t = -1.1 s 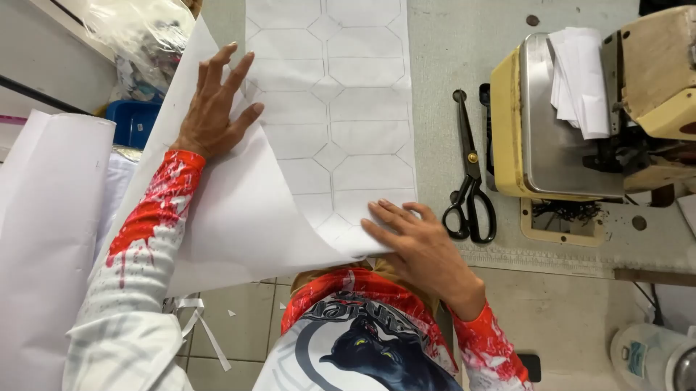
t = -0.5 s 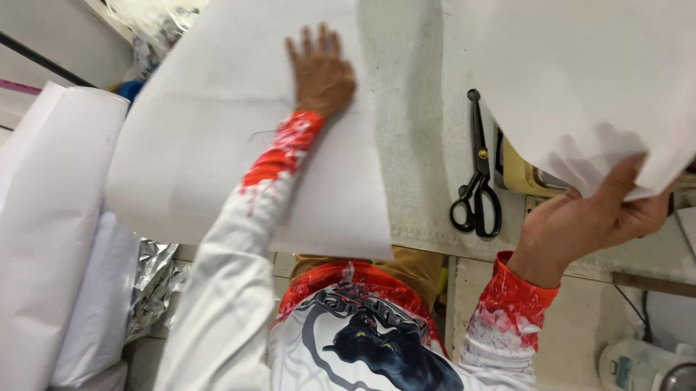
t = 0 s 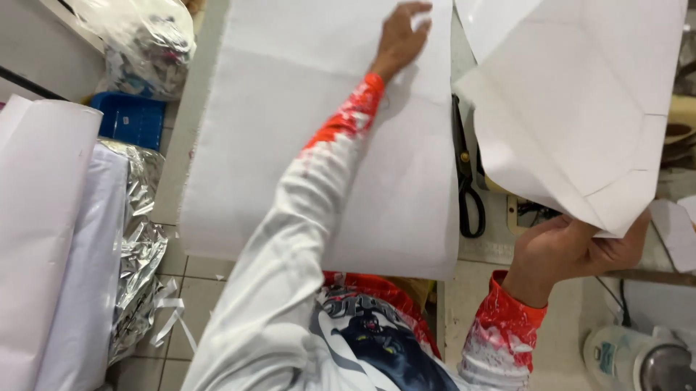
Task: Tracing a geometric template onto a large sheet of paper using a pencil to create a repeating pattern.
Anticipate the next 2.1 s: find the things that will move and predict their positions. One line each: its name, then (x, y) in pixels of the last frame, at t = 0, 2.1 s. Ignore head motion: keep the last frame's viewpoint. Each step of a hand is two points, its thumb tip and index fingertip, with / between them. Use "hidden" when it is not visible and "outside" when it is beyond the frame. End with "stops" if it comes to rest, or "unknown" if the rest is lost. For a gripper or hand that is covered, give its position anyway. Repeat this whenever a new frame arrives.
paper sheet with traced octagon pattern: (571, 109) outside
large blank white sheet: (315, 130) (389, 158)
left hand: (427, 20)/(429, 5) (338, 175)/(343, 154)
right hand: (612, 191)/(622, 169) outside

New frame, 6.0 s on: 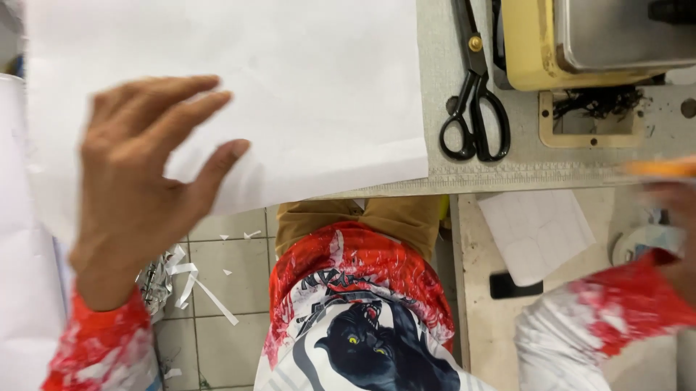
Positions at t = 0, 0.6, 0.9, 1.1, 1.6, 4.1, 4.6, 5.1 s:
large blank white sheet: (228, 87) (118, 91) (170, 50) (231, 18) (255, 61) hidden hidden (221, 110)
yellow pencil: hidden (404, 71) (421, 81) (420, 81) (445, 70) (440, 68) (364, 122) (381, 94)
six-sided paper template: hidden (454, 93) (465, 100) (465, 101) (483, 101) (480, 103) (378, 140) (357, 134)
left hand: (252, 141)/(231, 93) (206, 174)/(125, 139) (88, 190)/(69, 109) (98, 80)/(48, 36) (105, 106)/(73, 9) unknown

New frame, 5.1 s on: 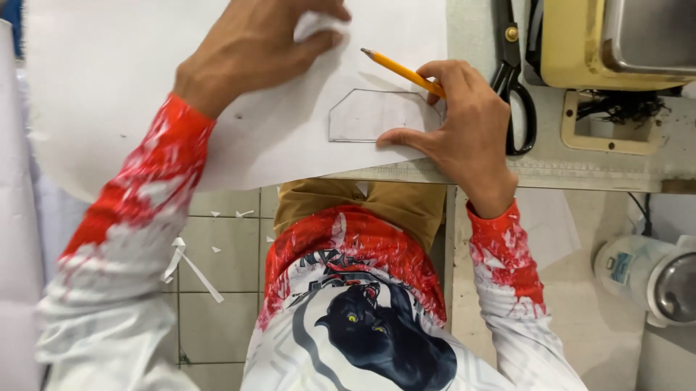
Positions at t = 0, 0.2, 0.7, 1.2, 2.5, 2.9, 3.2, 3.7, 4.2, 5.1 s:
yellow pencil: (413, 76) (441, 94) (433, 187) (436, 190) (441, 189) (433, 186) (526, 196) (378, 202) (419, 207) (422, 206)
six-sided paper template: (383, 116) (383, 114) (392, 120) (392, 121) (387, 114) (381, 119) (472, 91) (368, 112) (381, 129) (401, 116)
right hand: (373, 138)/(423, 75) (407, 118)/(450, 71) (428, 163)/(437, 141) (432, 159)/(442, 141) (429, 151)/(433, 138) (415, 152)/(422, 124) (502, 141)/(503, 145) (365, 163)/(369, 145) (404, 166)/(416, 139) (407, 177)/(432, 138)

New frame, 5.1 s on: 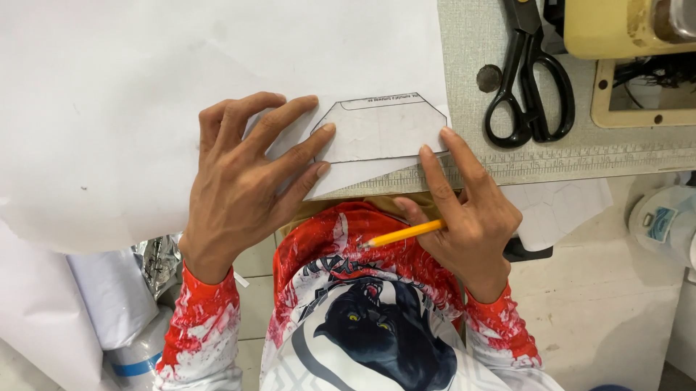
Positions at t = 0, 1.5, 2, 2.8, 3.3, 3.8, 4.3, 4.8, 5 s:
large blank white sheet: (212, 87) (212, 87) (212, 87) (212, 87) (212, 87) (197, 90) (204, 93) stops
left hand: (330, 160)/(328, 131) (324, 167)/(318, 156) (327, 165)/(321, 155) (329, 165)/(322, 155) (311, 156)/(314, 153) (306, 150)/(310, 138) (325, 165)/(312, 146) stops
right hand: (396, 195)/(422, 148) (401, 190)/(422, 155) (404, 191)/(427, 161) (403, 194)/(428, 157) (408, 187)/(426, 156) (395, 195)/(415, 157) (401, 196)/(420, 157) stops

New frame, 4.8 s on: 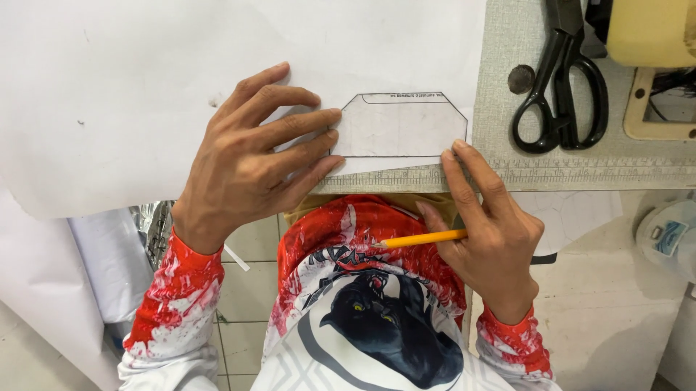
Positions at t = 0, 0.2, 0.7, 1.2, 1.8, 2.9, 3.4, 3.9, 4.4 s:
left hand: (348, 155)/(335, 140) (347, 154)/(336, 140) (350, 155)/(341, 141) (350, 152)/(341, 139) (338, 138)/(337, 136) (343, 150)/(337, 140) (375, 163)/(408, 129) (403, 162)/(425, 133) (358, 152)/(349, 95)

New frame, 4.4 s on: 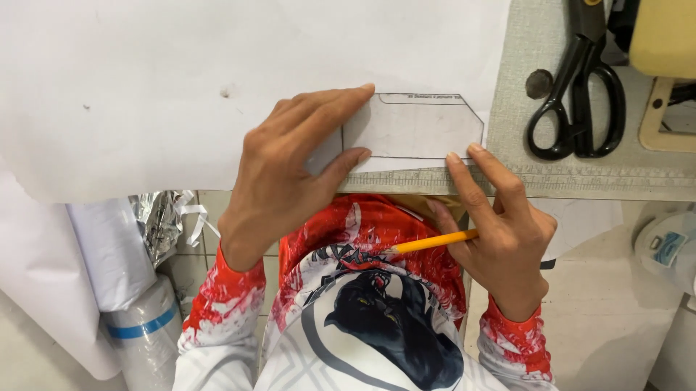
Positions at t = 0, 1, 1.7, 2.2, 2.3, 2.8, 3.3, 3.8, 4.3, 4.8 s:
yellow pencil: (442, 240) (442, 239) (446, 243) (665, 274) (664, 274) (623, 234) (694, 233) (687, 181) (585, 160) (580, 161)
left hand: (371, 153)/(368, 95) (365, 155)/(406, 128) (412, 179)/(456, 135) (401, 186)/(460, 143) (404, 188)/(461, 145) (427, 209)/(458, 144) (411, 208)/(458, 146) (385, 194)/(465, 147) (401, 193)/(462, 145) (399, 189)/(463, 145)
right hand: (429, 196)/(451, 161) (431, 196)/(454, 161) (432, 198)/(454, 163) outside/(609, 216) (688, 263)/(624, 217) (599, 237)/(593, 203) outside outside (530, 125)/(527, 116) (530, 121)/(524, 114)

